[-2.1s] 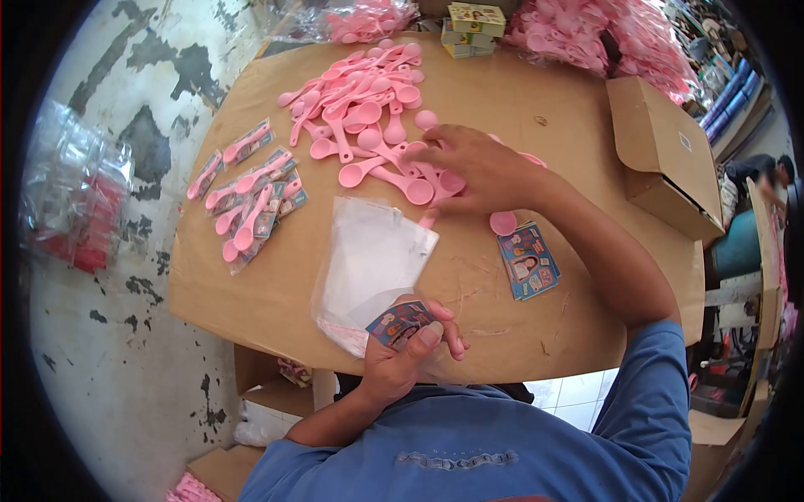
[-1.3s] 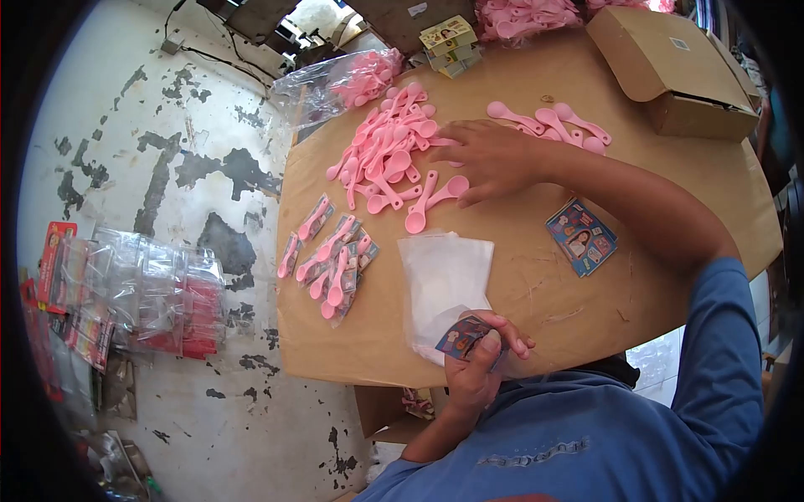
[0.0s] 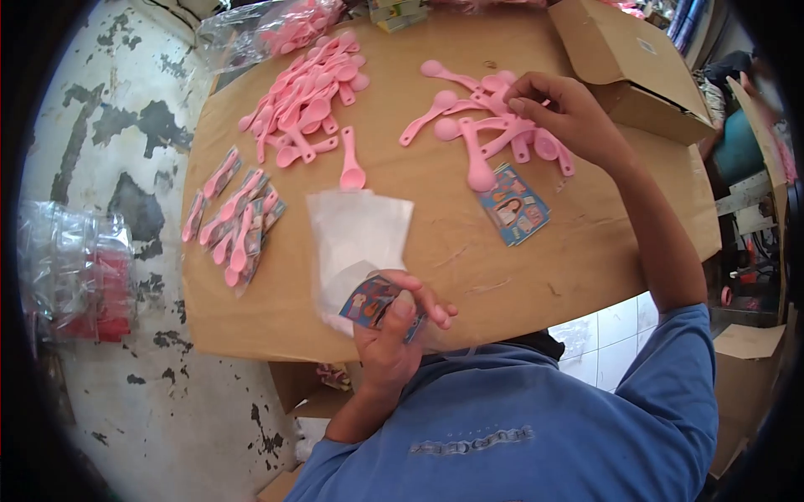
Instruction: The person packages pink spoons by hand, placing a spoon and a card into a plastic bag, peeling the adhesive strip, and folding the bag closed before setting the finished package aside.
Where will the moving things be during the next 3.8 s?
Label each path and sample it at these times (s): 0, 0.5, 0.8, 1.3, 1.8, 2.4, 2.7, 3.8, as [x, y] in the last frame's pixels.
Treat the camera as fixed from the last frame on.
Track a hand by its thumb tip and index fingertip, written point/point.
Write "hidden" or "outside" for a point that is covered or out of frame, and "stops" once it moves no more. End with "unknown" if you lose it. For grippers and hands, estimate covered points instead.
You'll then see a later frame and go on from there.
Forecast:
clear plastic bag: [379, 307] [384, 301] [393, 317] [301, 285] [382, 298] [428, 277] [432, 256] [474, 277]
blue printed card: [381, 307] [385, 303] [393, 316] [282, 285] [365, 292] [426, 274] [429, 254] [473, 288]
pink plastic spoon: [476, 157] [476, 157] [474, 160] [480, 248] [408, 312] [420, 270] [421, 247] [484, 243]
left hand: [401, 301]/[409, 278] [405, 295]/[416, 276] [413, 308]/[427, 286] [249, 279]/[260, 238] [328, 282]/[363, 238] [448, 271]/[455, 229] [439, 240]/[451, 211] [420, 285]/[430, 218]
right hand: [518, 97]/[520, 103] [514, 134]/[496, 106] [485, 144]/[455, 132] [515, 277]/[502, 255] [474, 329]/[464, 295] [493, 299]/[508, 268] [487, 282]/[501, 251] [491, 278]/[491, 236]

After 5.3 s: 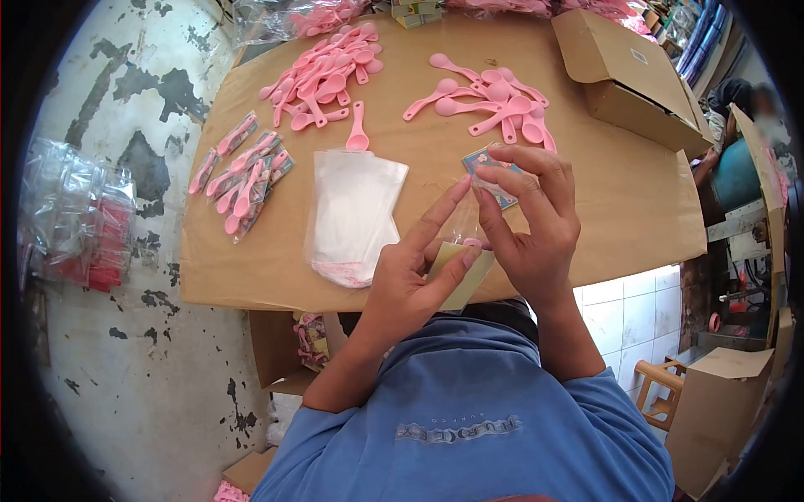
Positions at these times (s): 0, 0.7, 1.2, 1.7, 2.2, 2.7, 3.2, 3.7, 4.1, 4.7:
clear plastic bag: [460, 261] [457, 274] [442, 248] [428, 236] [449, 240] [458, 246] [451, 228] [259, 185] stops
blue printed card: [459, 274] [455, 284] [441, 260] [427, 239] [449, 242] [458, 247] [450, 230] [263, 187] stops
pink plastic spoon: [472, 243] [475, 258] [449, 221] [429, 205] [448, 205] [455, 202] [450, 199] [256, 185] stops
clear plastic bag: hidden hidden hidden hidden hidden hidden hidden [346, 211] [343, 211] [297, 206]
blue printed card: [490, 174] [490, 174] [490, 174] [490, 174] [490, 174] [490, 174] [490, 174] [490, 174] [495, 177] [509, 163]
left hand: [467, 256]/[452, 185] [469, 276]/[458, 195] [445, 234]/[439, 183] [418, 214]/[424, 186] [420, 215]/[424, 199] [424, 209]/[423, 197] [423, 238]/[421, 184] [291, 207]/[276, 192] [317, 204]/[312, 209] [283, 191]/[284, 187]
right hand: [487, 193]/[490, 171] [487, 204]/[492, 192] [591, 156]/[596, 150] [450, 215]/[446, 199] [479, 205]/[471, 198] [484, 206]/[480, 196] [481, 196]/[493, 160] [510, 177]/[521, 164] [503, 188]/[524, 175] [524, 163]/[531, 165]

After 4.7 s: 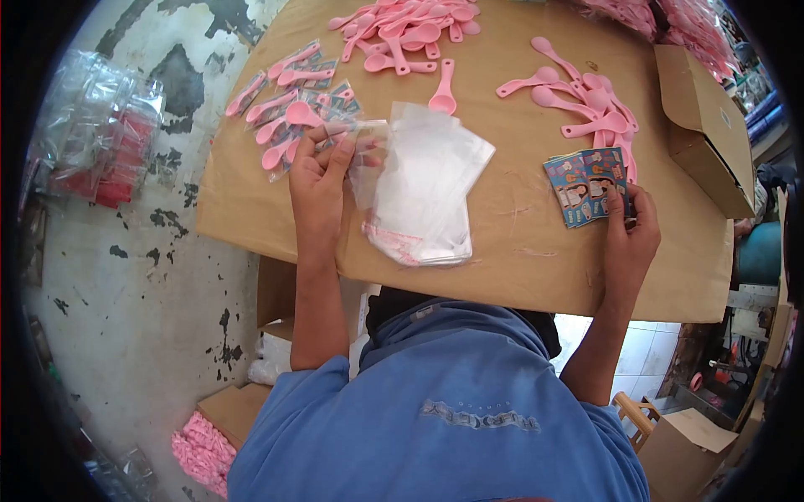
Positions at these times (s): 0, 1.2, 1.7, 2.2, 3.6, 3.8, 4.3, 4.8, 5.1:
clear plastic bag: [367, 161] [524, 299] [535, 258] [569, 223] [484, 213] [484, 213] [515, 183] [529, 203] [532, 198]
blue printed card: [601, 182] [596, 203] [596, 203] [596, 203] [584, 198] [593, 198] [551, 239] [543, 234] [531, 205]
left hand: [350, 138]/[350, 133] [494, 319]/[526, 296] [450, 228]/[460, 196] [507, 301]/[525, 264] [476, 207]/[495, 183] [476, 197]/[492, 168] [505, 179]/[518, 147] [525, 206]/[538, 179] [532, 218]/[545, 193]
right hand: [615, 188]/[618, 191] [528, 309]/[536, 273] [565, 271]/[566, 267] [599, 246]/[590, 240] [595, 221]/[619, 210] [603, 215]/[620, 213] [566, 259]/[561, 249] [558, 256]/[559, 242] [562, 242]/[569, 232]

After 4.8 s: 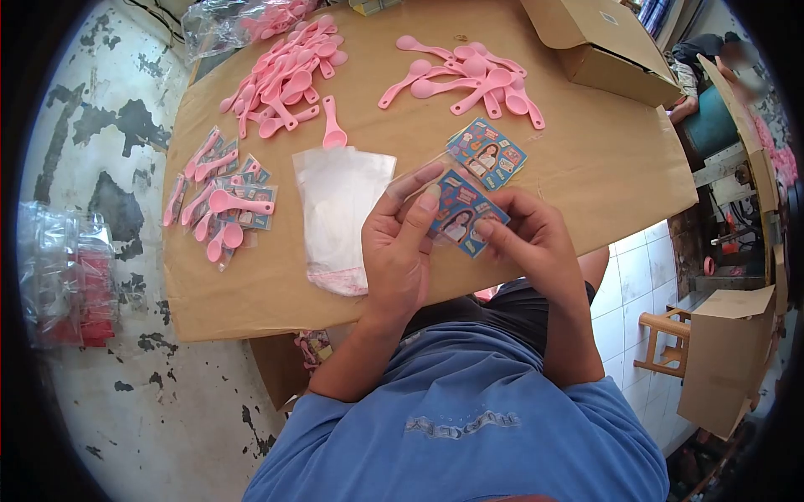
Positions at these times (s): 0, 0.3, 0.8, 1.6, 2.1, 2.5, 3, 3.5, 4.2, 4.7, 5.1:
clear plastic bag: [433, 191] [432, 185] [438, 226] [320, 227] [328, 239] [336, 238] [322, 230] [261, 203] [295, 235] [303, 234] [319, 217]
blue printed card: [462, 212] [437, 192] [432, 223] [306, 220] [315, 232] [329, 230] [319, 222] [252, 190] [279, 229] [290, 227] [300, 210]
pink plastic spoon: hidden hidden hidden [476, 92] [492, 72] [462, 98] [449, 98] [453, 83] [451, 94] [463, 98] [434, 235]
left hand: [426, 196]/[432, 165] [437, 203]/[442, 174] [409, 193]/[387, 133] [276, 198]/[284, 171] [290, 209]/[304, 184] [304, 206]/[320, 179] [291, 203]/[307, 176] [225, 165]/[244, 143] [238, 209]/[250, 181] [248, 217]/[256, 189] [260, 201]/[272, 165]
right hand: [482, 224]/[480, 211] [477, 210]/[483, 198] [459, 233]/[466, 231] [506, 114]/[510, 111] [486, 99]/[495, 82] [495, 108]/[504, 91] [491, 108]/[489, 96] [478, 107]/[478, 93] [478, 108]/[470, 90] [492, 113]/[491, 101] [475, 250]/[465, 238]

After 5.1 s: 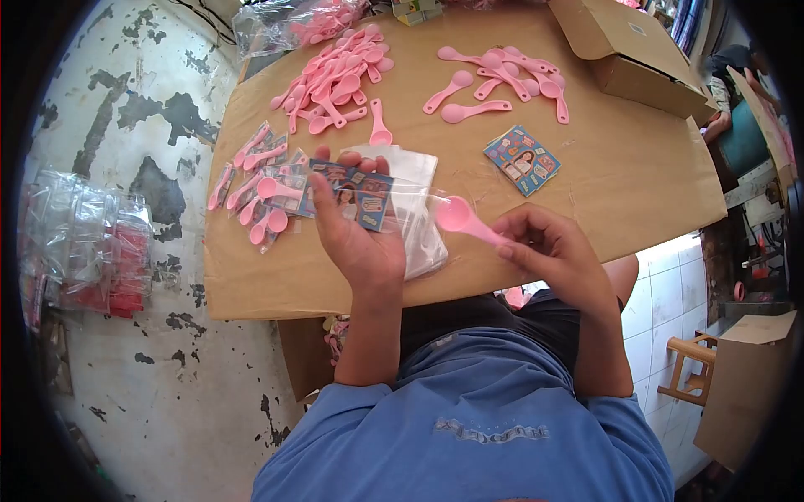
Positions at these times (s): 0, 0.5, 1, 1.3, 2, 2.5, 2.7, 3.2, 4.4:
clear plastic bag: [364, 201] [439, 221] [403, 216] [436, 230] [471, 214] [490, 225] [499, 228] [479, 217] [416, 196]
blue printed card: [347, 195] [428, 212] [402, 211] [435, 223] [471, 224] [489, 239] [498, 242] [479, 223] [420, 197]
pink plastic spoon: [469, 223] [424, 209] [384, 201] [420, 206] [465, 267] [470, 264] [471, 263] [476, 261] [411, 192]
left hand: [311, 181]/[324, 151] [393, 186]/[417, 159] [378, 191]/[404, 158] [420, 193]/[459, 162] [472, 211]/[470, 171] [500, 226]/[480, 153] [508, 234]/[492, 159] [482, 203]/[482, 173] [405, 211]/[409, 179]
right hand: [506, 242]/[497, 231] [483, 243]/[493, 216] [516, 269]/[510, 244] [469, 237]/[444, 229] [503, 208]/[519, 167] [513, 167]/[515, 144] [527, 157]/[531, 143] [566, 177]/[553, 172] [527, 170]/[534, 147]

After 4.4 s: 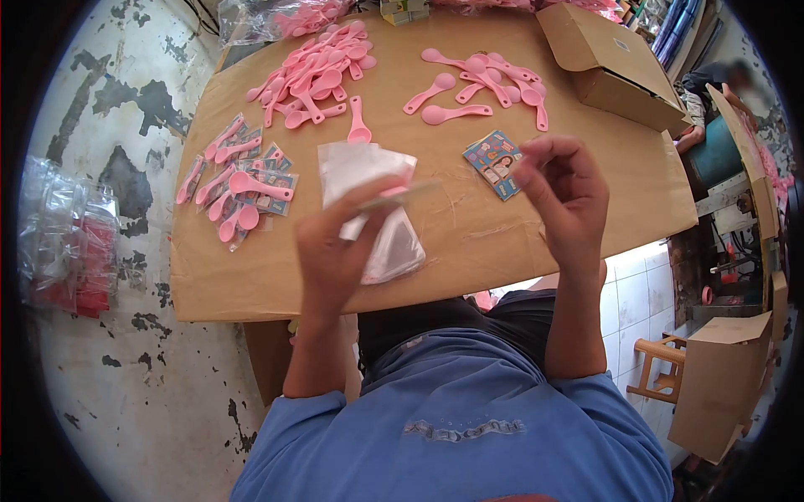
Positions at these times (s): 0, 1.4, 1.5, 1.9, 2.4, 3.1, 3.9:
clear plastic bag: [261, 188] [261, 188] [261, 188] [272, 207] [226, 318] hidden hidden
blue printed card: [266, 191] [266, 191] [266, 191] [276, 208] [230, 319] hidden hidden
pink plastic spoon: [258, 187] [258, 187] [258, 187] [269, 209] [224, 319] hidden hidden
clear plastic bag: [396, 196] [247, 168] [251, 176] [258, 181] [212, 282] hidden hidden
blue printed card: [400, 197] [251, 165] [255, 174] [262, 178] [214, 280] hidden hidden
pink plastic spoon: [392, 191] [245, 171] [248, 178] [261, 182] [214, 277] hidden hidden
pile of packaged pink spoons: [241, 191] [241, 191] [241, 191] [252, 194] [219, 294] [293, 352] [293, 352]
packaged pink spoon: [191, 179] [191, 179] [191, 179] [191, 179] [191, 179] [191, 179] [172, 256]
packaged pink spoon: [225, 137] [225, 137] [225, 137] [225, 137] [225, 137] [225, 137] [204, 199]
left hand: [388, 211]/[394, 177] [226, 187]/[208, 167] [222, 190]/[195, 169] [255, 182]/[248, 156] [206, 305]/[202, 275] [167, 328]/[174, 322] [209, 221]/[197, 199]

